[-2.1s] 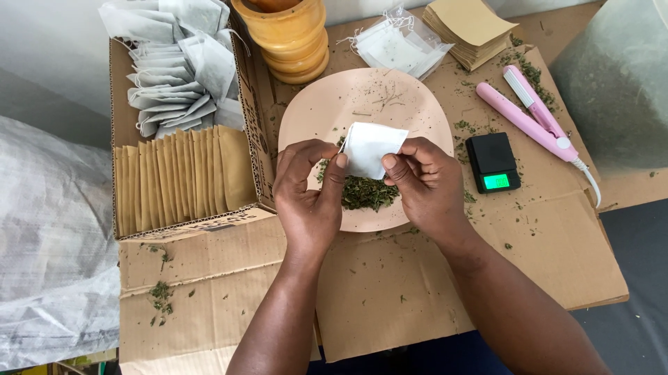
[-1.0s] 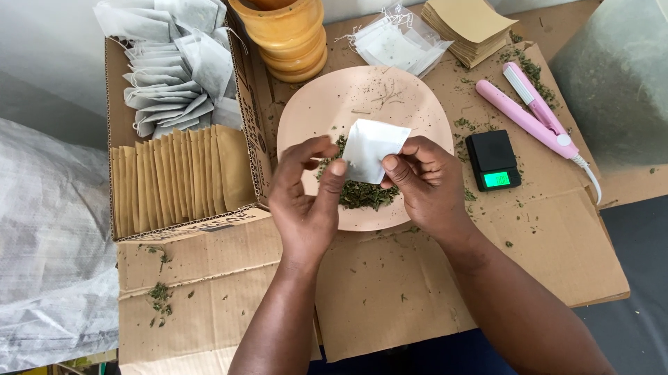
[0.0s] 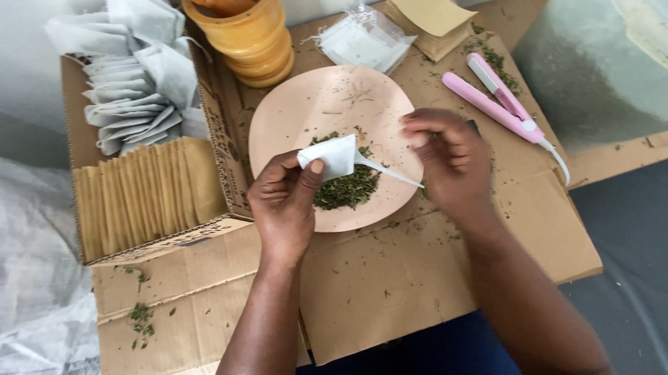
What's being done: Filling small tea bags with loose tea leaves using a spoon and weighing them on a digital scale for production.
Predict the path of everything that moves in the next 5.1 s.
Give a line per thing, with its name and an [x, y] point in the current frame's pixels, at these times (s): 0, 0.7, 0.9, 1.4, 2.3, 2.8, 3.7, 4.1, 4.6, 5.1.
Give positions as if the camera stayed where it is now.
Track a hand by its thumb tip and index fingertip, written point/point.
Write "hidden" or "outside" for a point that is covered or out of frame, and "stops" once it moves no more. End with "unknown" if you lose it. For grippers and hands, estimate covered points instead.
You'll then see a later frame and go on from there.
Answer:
white tea bag: [330, 156] [332, 157] [333, 157] [332, 159] [332, 157] [331, 156] [355, 167] [398, 148] [474, 131] [468, 135]
left hand: [317, 165]/[311, 156] [320, 163]/[315, 155] [321, 162]/[316, 156] [320, 164]/[315, 156] [319, 163]/[314, 156] [316, 164]/[311, 157] [344, 170]/[340, 159] [341, 174]/[337, 140] [345, 171]/[335, 145] [345, 171]/[336, 145]
right hand: [412, 135]/[405, 128] [482, 150]/[471, 143] [482, 149]/[470, 142] [487, 147]/[469, 145] [536, 146]/[492, 161] [524, 144]/[491, 161] [375, 177]/[376, 158] [426, 168]/[428, 141] [495, 143]/[496, 125] [490, 144]/[496, 123]

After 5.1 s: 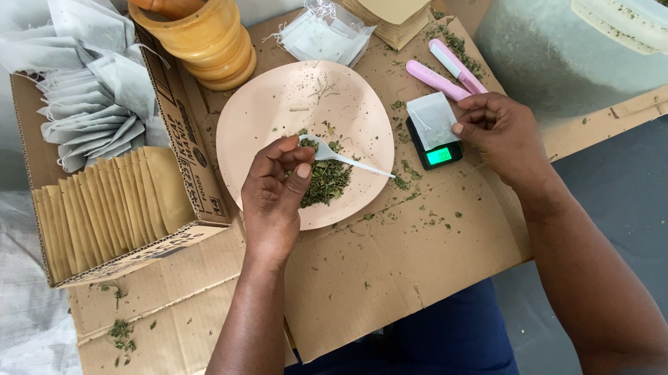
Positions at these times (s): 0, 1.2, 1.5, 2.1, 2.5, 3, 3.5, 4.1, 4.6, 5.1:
white tea bag: [433, 121] [434, 122] [434, 122] [434, 122] [434, 122] [433, 122] [433, 122] [438, 117] [418, 98] [271, 145]
white plastic spoon: [343, 159] [343, 159] [343, 159] [343, 159] [343, 159] [343, 159] [343, 159] [343, 159] [343, 159] [328, 155]
left hand: [306, 167]/[296, 142] [301, 163]/[290, 141] [300, 164]/[290, 142] [300, 164]/[289, 142] [298, 163]/[292, 140] [300, 164]/[293, 141] [301, 163]/[295, 141] [300, 163]/[294, 141] [302, 164]/[292, 141] [271, 156]/[271, 150]
right hand: [455, 128]/[459, 107] [481, 109]/[474, 108] [481, 110]/[473, 108] [480, 111]/[473, 108] [472, 113]/[468, 109] [462, 113]/[461, 108] [457, 116]/[459, 111] [462, 118]/[458, 106] [441, 112]/[439, 109] [300, 159]/[294, 150]

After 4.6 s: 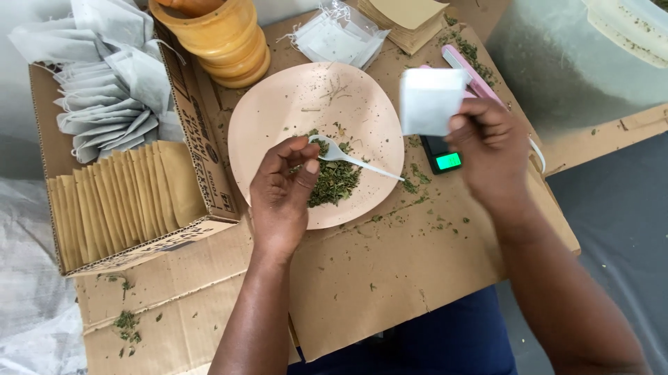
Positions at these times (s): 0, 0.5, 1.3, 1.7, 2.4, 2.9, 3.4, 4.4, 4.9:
white tea bag: [432, 102] [284, 144] [269, 140] [283, 145] [305, 158] [307, 160] [313, 163] [319, 153] [318, 156]
white plastic spoon: [353, 160] [345, 155] [332, 146] [356, 104] [345, 118] [349, 119] [336, 139] [346, 138] [346, 141]
left hand: [315, 163]/[306, 140] [285, 154]/[285, 148] [268, 150]/[265, 144] [279, 152]/[276, 146] [287, 156]/[291, 147] [287, 159]/[292, 157] [293, 159]/[299, 147] [309, 170]/[291, 132] [296, 170]/[286, 129]
right hand: [454, 117]/[452, 114] [313, 158]/[308, 149] [360, 156]/[352, 146] [386, 109]/[375, 103] [398, 105]/[365, 111] [402, 108]/[365, 109] [357, 116]/[342, 121] [361, 133]/[341, 127] [353, 143]/[339, 135]

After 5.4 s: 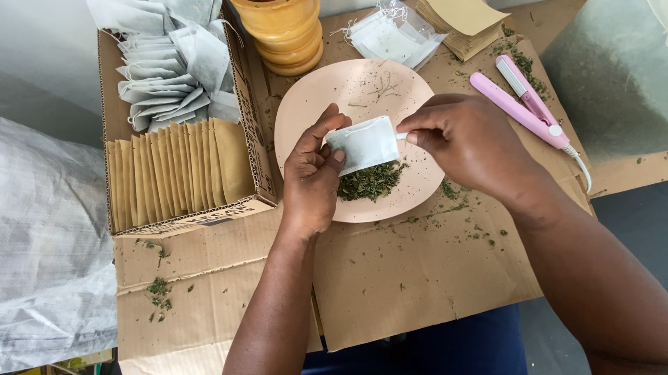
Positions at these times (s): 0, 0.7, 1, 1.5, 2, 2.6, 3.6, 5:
white tea bag: [365, 145] [364, 144] [361, 142] [352, 141] [343, 133] [333, 124] [362, 142] [361, 151]
white plastic spoon: [402, 135] [400, 135] [402, 134] [402, 128] [423, 113] [388, 154] [400, 157] [400, 157]
left hand: [341, 159]/[340, 118] [340, 158]/[339, 120] [337, 154]/[335, 118] [329, 149]/[321, 115] [319, 145]/[311, 114] [309, 143]/[297, 115] [345, 145]/[354, 128] [347, 146]/[350, 135]
right hand: [409, 137]/[396, 127] [408, 137]/[394, 128] [414, 134]/[399, 124] [420, 128]/[409, 118] [445, 113]/[433, 103] [404, 152]/[394, 150] [378, 127]/[368, 125] [375, 132]/[373, 130]

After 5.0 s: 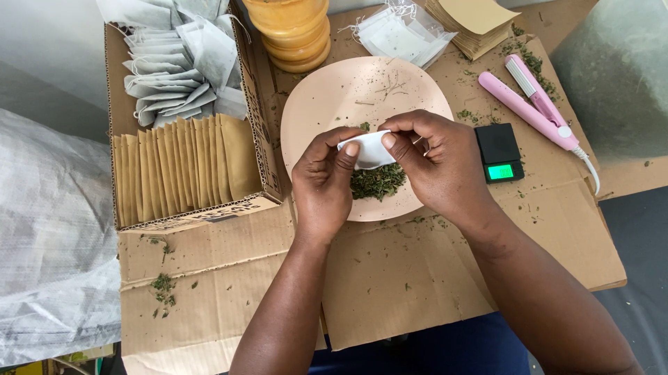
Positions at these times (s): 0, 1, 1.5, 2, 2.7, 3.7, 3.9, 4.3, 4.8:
white tea bag: [368, 150] [378, 146] [387, 139] [377, 141] [367, 141] [353, 136] stops
left hand: [354, 144]/[358, 133] [332, 138]/[344, 124] [357, 145]/[353, 137] [364, 145]/[359, 144] [359, 147]/[354, 136] [348, 142]/[342, 134] stops
right hand: [383, 130]/[381, 129] [399, 133]/[397, 128] [410, 125]/[405, 119] [396, 130]/[394, 125] [435, 125]/[435, 109] [532, 144]/[501, 140] [533, 140]/[501, 139] [534, 140]/[500, 140] [551, 139]/[530, 122]

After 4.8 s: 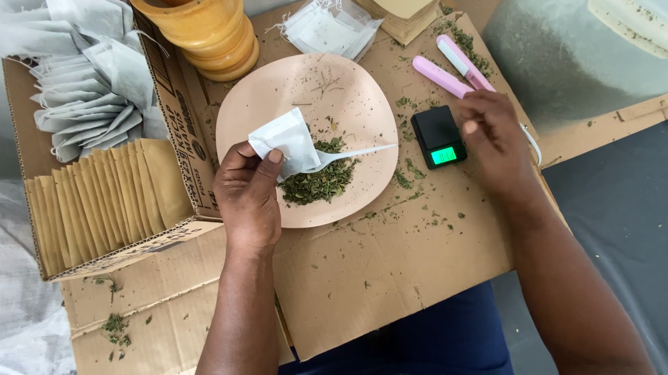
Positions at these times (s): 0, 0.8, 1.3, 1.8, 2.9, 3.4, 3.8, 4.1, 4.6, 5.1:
white tea bag: [286, 143] [286, 144] [287, 144] [319, 156] [448, 107] [440, 117] stops
left hand: [272, 151]/[265, 145] [275, 151]/[268, 145] [275, 151]/[268, 145] [310, 162]/[305, 153] [299, 159]/[292, 138] stops
right hand: [475, 119]/[457, 103] [461, 142]/[459, 108] [464, 140]/[462, 106] [370, 171]/[366, 136] [469, 117]/[480, 79] [460, 124]/[468, 88] [470, 116]/[477, 93] [482, 111]/[484, 99] stops

